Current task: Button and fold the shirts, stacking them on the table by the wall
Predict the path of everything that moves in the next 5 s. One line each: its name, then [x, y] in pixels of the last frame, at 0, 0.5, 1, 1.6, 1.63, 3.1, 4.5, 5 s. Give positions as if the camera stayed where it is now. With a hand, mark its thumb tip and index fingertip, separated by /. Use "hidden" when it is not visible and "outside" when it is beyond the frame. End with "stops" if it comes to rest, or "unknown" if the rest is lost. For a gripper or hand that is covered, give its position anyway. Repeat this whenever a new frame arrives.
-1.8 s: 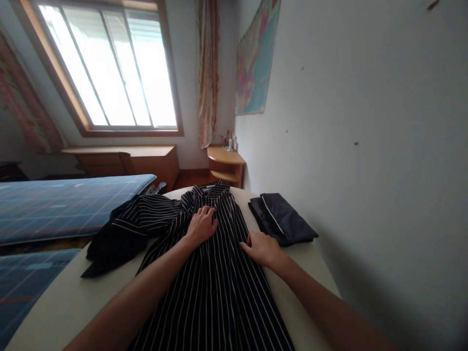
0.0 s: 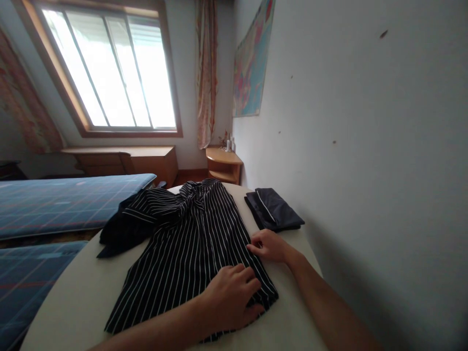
black shirt with white stripes: [197, 236] [195, 238] [194, 238] [200, 243] [200, 243] [208, 246] [207, 242] [209, 242]
left hand: [262, 312]/[258, 292] [268, 293]/[267, 291] [272, 317]/[281, 301] outside outside [231, 286]/[246, 267] [234, 283]/[245, 268] [235, 292]/[246, 265]
right hand: [248, 247]/[258, 253] [248, 245]/[255, 251] [250, 243]/[254, 247] [243, 244]/[238, 237] [243, 245]/[237, 237] [237, 195]/[237, 197] [222, 192]/[223, 192] [220, 195]/[232, 190]

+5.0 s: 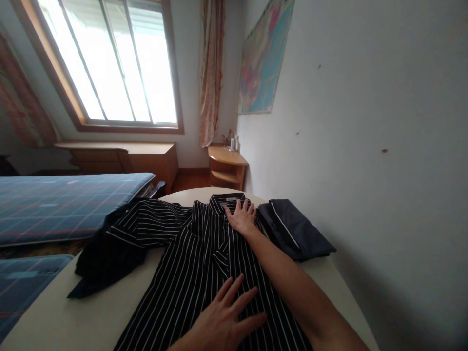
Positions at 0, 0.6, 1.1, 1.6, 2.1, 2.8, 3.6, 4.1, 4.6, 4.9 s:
black shirt with white stripes: [215, 273] [212, 276] [212, 276] [214, 278] [214, 281] [210, 286] [212, 294] [212, 290] stops
left hand: outside/[266, 317] outside/[270, 317] [242, 303]/[244, 270] [242, 288]/[240, 263] [144, 213]/[134, 202] [108, 193]/[107, 191] [194, 202]/[192, 193] [166, 248]/[167, 233] [180, 258]/[182, 244] [180, 262]/[189, 252]
right hand: [227, 207]/[240, 200] [227, 205]/[234, 200] [224, 225]/[237, 214] [235, 219]/[238, 215] [237, 223]/[241, 218] [222, 229]/[220, 219] [190, 247]/[199, 229] [222, 221]/[219, 216] [251, 207]/[243, 211] [227, 208]/[226, 206]

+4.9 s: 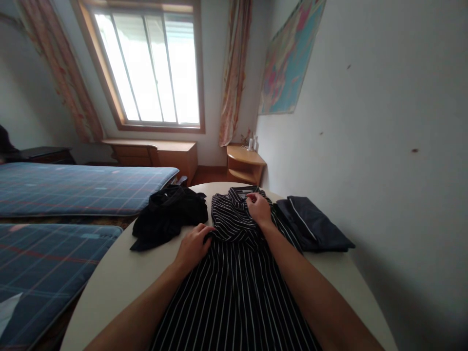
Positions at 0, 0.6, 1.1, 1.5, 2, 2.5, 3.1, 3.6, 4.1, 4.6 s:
left hand: [209, 238]/[216, 231] [208, 238]/[216, 235] [200, 225]/[203, 223] [198, 227]/[203, 223] [192, 238]/[191, 225] [189, 242]/[187, 228] [187, 246]/[189, 234] [194, 241]/[197, 228] [192, 238]/[195, 228] [189, 235]/[192, 228]
right hand: [248, 199]/[247, 197] [215, 197]/[219, 199] [215, 185]/[215, 181] [216, 199]/[211, 194] [238, 204]/[240, 200] [243, 207]/[244, 202] [241, 209]/[244, 204] [236, 218]/[240, 210] outside/[179, 326] outside

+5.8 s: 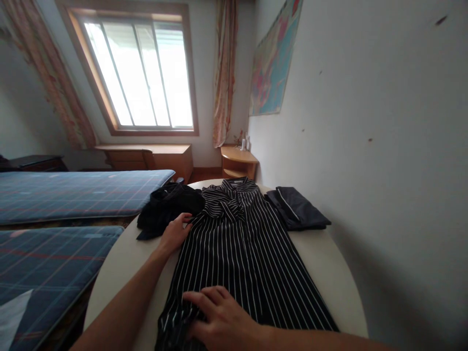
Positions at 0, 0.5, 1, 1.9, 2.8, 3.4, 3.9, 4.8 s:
left hand: [189, 224]/[191, 216] [192, 224]/[190, 219] [200, 227]/[201, 213] [225, 219]/[226, 208] [237, 206]/[233, 196] [252, 222]/[251, 212] [236, 210]/[237, 207] [244, 231]/[252, 222]
right hand: outside/[190, 334] outside outside [236, 208]/[234, 211] [250, 202]/[250, 199] [259, 197]/[259, 194] [245, 208]/[243, 203] [232, 197]/[236, 190]

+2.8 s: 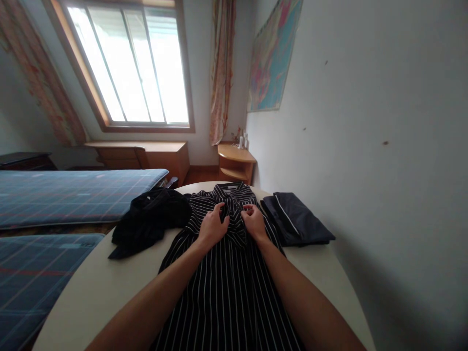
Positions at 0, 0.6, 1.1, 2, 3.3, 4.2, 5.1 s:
left hand: [228, 217]/[224, 204] [244, 237]/[245, 224] [227, 221]/[229, 217] [235, 249]/[244, 238] [201, 210]/[196, 208] [196, 202]/[201, 194] [204, 205]/[205, 190]
right hand: [243, 212]/[244, 208] [253, 206]/[254, 203] [237, 219]/[235, 212] [224, 204]/[229, 195] [225, 210]/[229, 199] [215, 203]/[218, 196] [220, 194]/[218, 194]

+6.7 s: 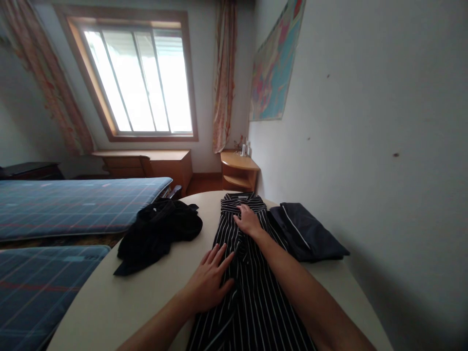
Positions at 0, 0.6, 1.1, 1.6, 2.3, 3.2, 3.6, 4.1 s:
black shirt with white stripes: [243, 268] [233, 263] [234, 266] [236, 267] [241, 270] [240, 276] [241, 289] [242, 300]
left hand: [230, 282]/[235, 253] [210, 264]/[216, 247] [223, 274]/[227, 250] [223, 282]/[227, 263] [226, 295]/[223, 297] [200, 326]/[209, 283] outside/[220, 309] [166, 318]/[180, 291]
right hand: [234, 215]/[236, 207] [235, 236]/[238, 223] [236, 256]/[232, 241] [233, 277]/[237, 248] [242, 265]/[244, 255] [237, 256]/[223, 242] [238, 256]/[228, 254] outside

